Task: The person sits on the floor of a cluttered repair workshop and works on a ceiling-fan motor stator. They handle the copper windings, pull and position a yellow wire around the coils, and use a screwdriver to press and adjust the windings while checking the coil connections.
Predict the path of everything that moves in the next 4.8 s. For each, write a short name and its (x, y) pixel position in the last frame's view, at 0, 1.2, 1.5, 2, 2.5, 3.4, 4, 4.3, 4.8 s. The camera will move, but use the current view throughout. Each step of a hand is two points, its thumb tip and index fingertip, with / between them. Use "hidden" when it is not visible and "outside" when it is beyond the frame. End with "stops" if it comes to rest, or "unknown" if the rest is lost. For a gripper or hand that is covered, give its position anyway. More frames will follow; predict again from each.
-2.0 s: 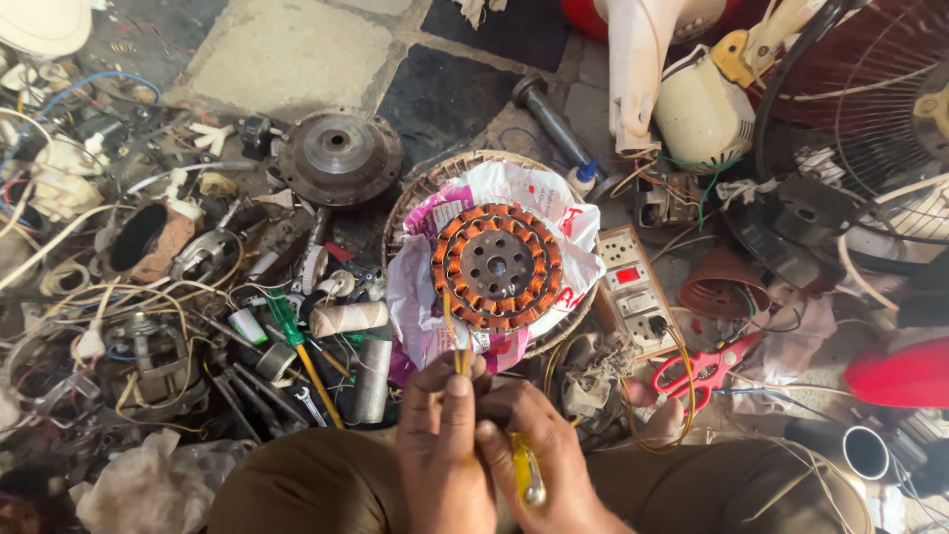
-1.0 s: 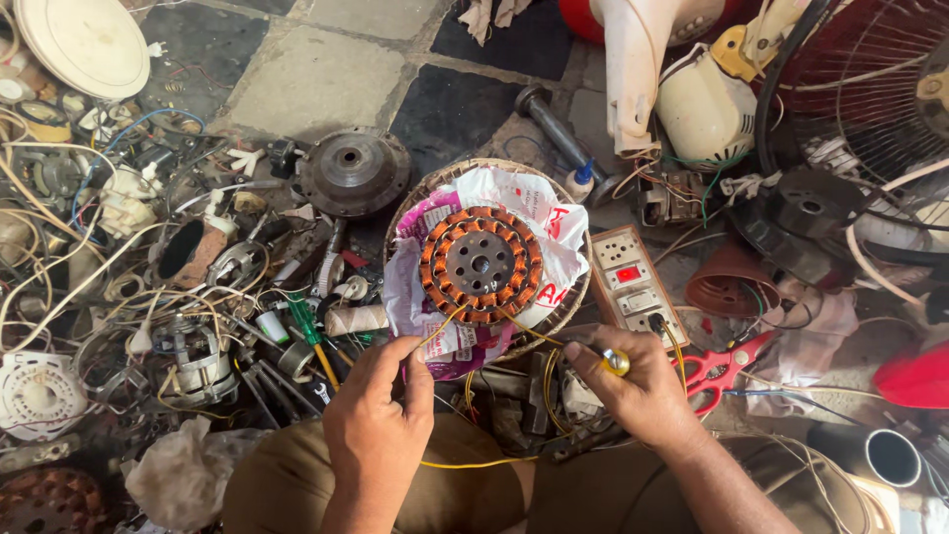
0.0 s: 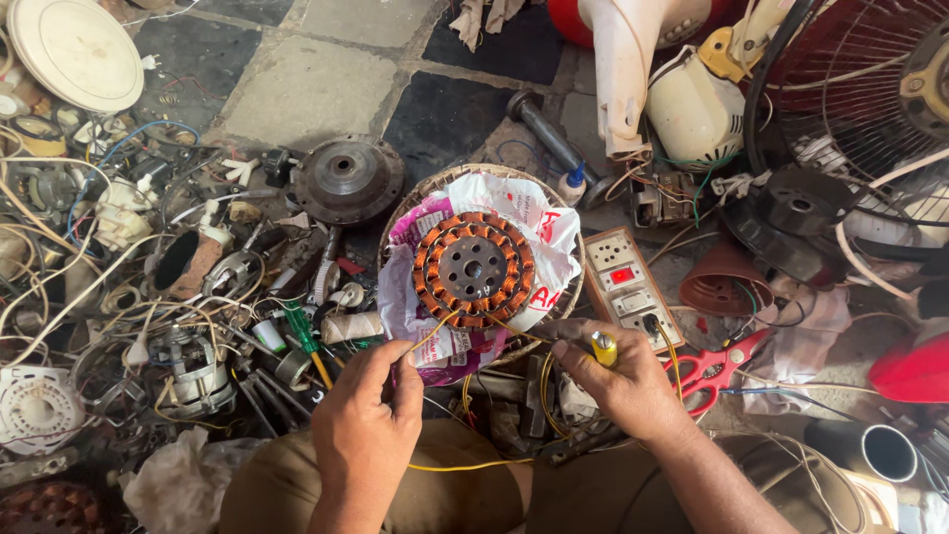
yellow-handled tester screwdriver: (601, 346) (604, 344) (601, 346) (598, 343) (644, 330) (607, 348) (600, 346) (599, 343) (608, 322)
yellow test lead wire: (520, 334) (521, 332) (519, 333) (519, 330) (548, 300) (523, 330) (519, 328) (516, 326) (525, 305)
right hand: (559, 350)/(546, 338) (560, 348)/(547, 338) (556, 350)/(543, 342) (562, 346)/(548, 338) (592, 324)/(578, 310) (563, 350)/(547, 336) (560, 345)/(546, 339) (559, 343)/(545, 335) (564, 332)/(559, 326)

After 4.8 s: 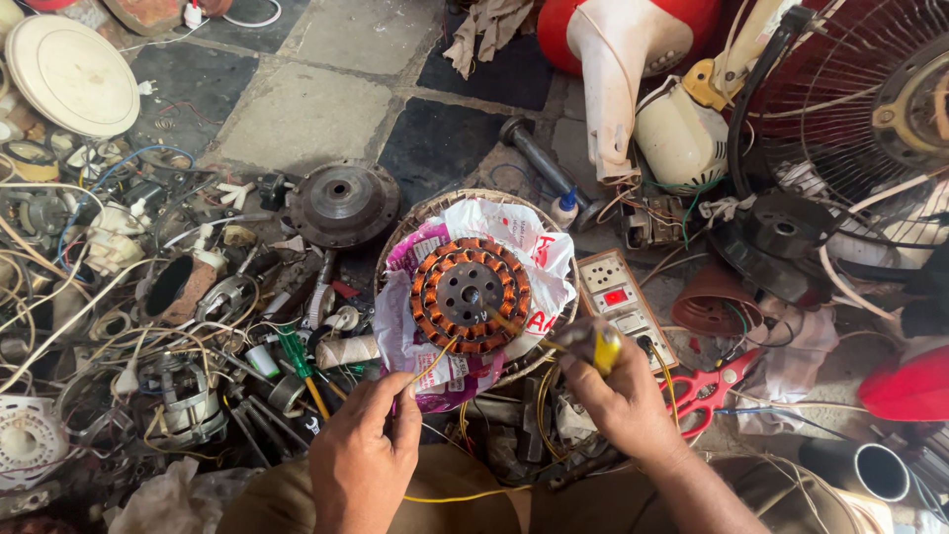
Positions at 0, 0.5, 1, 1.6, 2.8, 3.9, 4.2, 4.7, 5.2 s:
yellow-handled tester screwdriver: (605, 347) (506, 355) (503, 354) (512, 346) (515, 341) (642, 401) (622, 490) (488, 461) (502, 444)
yellow test lead wire: (433, 362) (415, 368) (418, 367) (420, 361) (422, 357) (411, 261) (389, 256) (353, 258) (356, 269)
yellow test lead wire: (522, 331) (477, 309) (461, 304) (469, 304) (472, 302) (555, 360) (537, 425) (439, 388) (456, 381)
left hand: (411, 388)/(404, 374) (399, 390)/(394, 379) (398, 390)/(394, 377) (398, 387)/(393, 373) (401, 386)/(395, 372) (377, 281)/(380, 265) (348, 262)/(354, 247) (320, 261)/(323, 250) (320, 271)/(327, 259)
right hand: (561, 357)/(557, 351) (510, 351)/(507, 317) (509, 352)/(499, 314) (519, 355)/(507, 310) (517, 350)/(507, 308) (606, 391)/(595, 370) (583, 468)/(577, 449) (475, 430)/(468, 405) (488, 420)/(482, 397)

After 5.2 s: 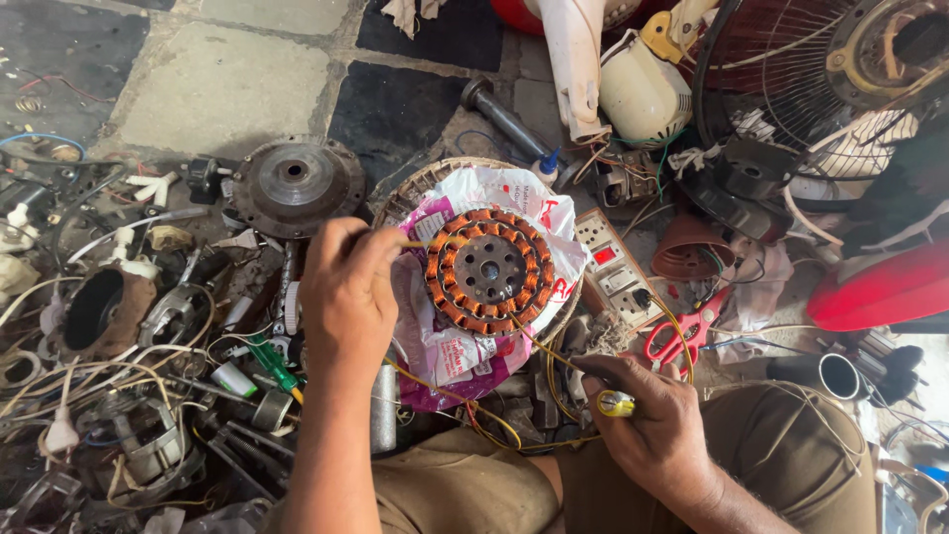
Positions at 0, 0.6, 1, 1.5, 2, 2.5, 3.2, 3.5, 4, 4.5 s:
yellow test lead wire: (430, 245) (448, 298) (447, 292) (418, 246) (432, 238) stops
left hand: (386, 252)/(396, 237) (407, 291)/(417, 279) (401, 286)/(412, 271) (377, 262)/(381, 245) (396, 258)/(402, 234) (397, 258)/(401, 233) (392, 257)/(396, 233) stops

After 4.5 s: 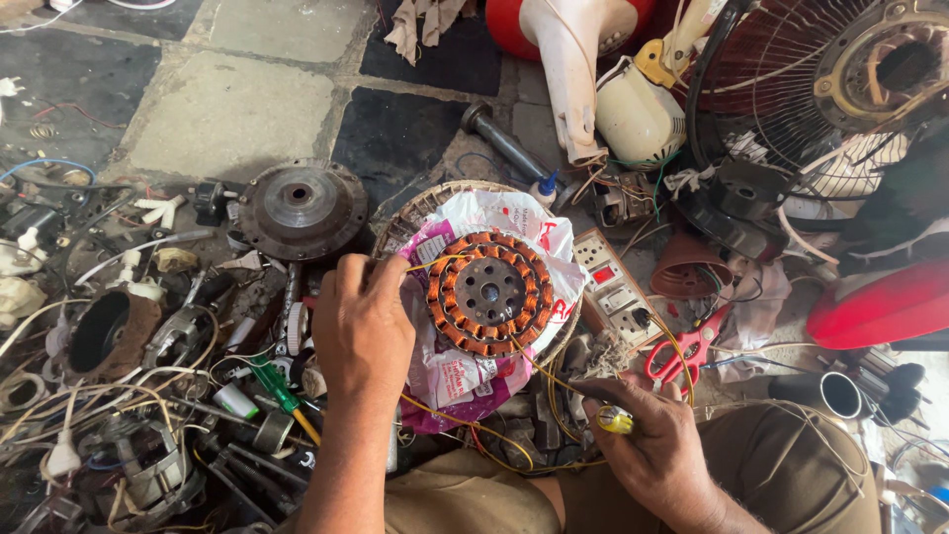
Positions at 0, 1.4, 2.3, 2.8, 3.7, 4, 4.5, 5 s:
yellow-handled tester screwdriver: (615, 421) (589, 236) (575, 254) (576, 254) (582, 253) (663, 331) (549, 479) (604, 437)
yellow test lead wire: (433, 263) (361, 291) (366, 293) (366, 293) (364, 294) (370, 308) (429, 362) (459, 240)
yellow test lead wire: (544, 372) (376, 305) (380, 305) (382, 307) (380, 306) (389, 331) (494, 444) (543, 375)
left hand: (389, 285)/(398, 258) (370, 328)/(370, 330) (373, 328)/(374, 333) (374, 330)/(374, 335) (370, 332)/(371, 334) (381, 352)/(389, 347) (446, 408)/(449, 395) (439, 246)/(429, 243)
right hand: (593, 409)/(582, 385) (536, 246)/(547, 241) (524, 257)/(539, 250) (525, 255)/(539, 250) (530, 256)/(540, 249) (594, 326)/(578, 324) (523, 440)/(529, 421) (574, 403)/(570, 381)

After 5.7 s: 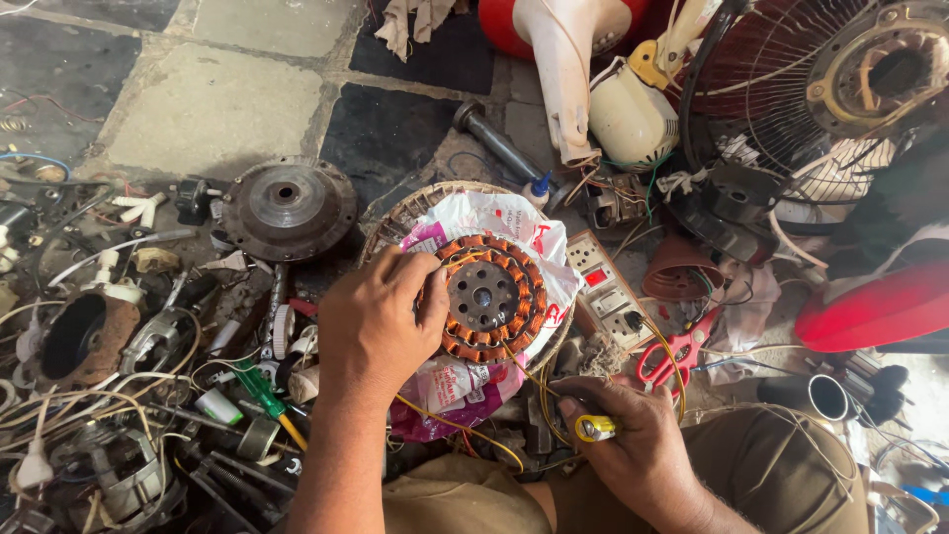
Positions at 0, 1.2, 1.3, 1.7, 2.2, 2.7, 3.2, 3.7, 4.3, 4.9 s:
yellow-handled tester screwdriver: (596, 427) (599, 425) (593, 421) (599, 419) (600, 416) (599, 419) (596, 417) (614, 394) stops
right hand: (567, 406)/(561, 386) (569, 405)/(563, 385) (565, 405)/(561, 386) (570, 406)/(565, 387) (573, 402)/(568, 384) (572, 402)/(565, 386) (564, 402)/(561, 387) (578, 394)/(573, 381) stops

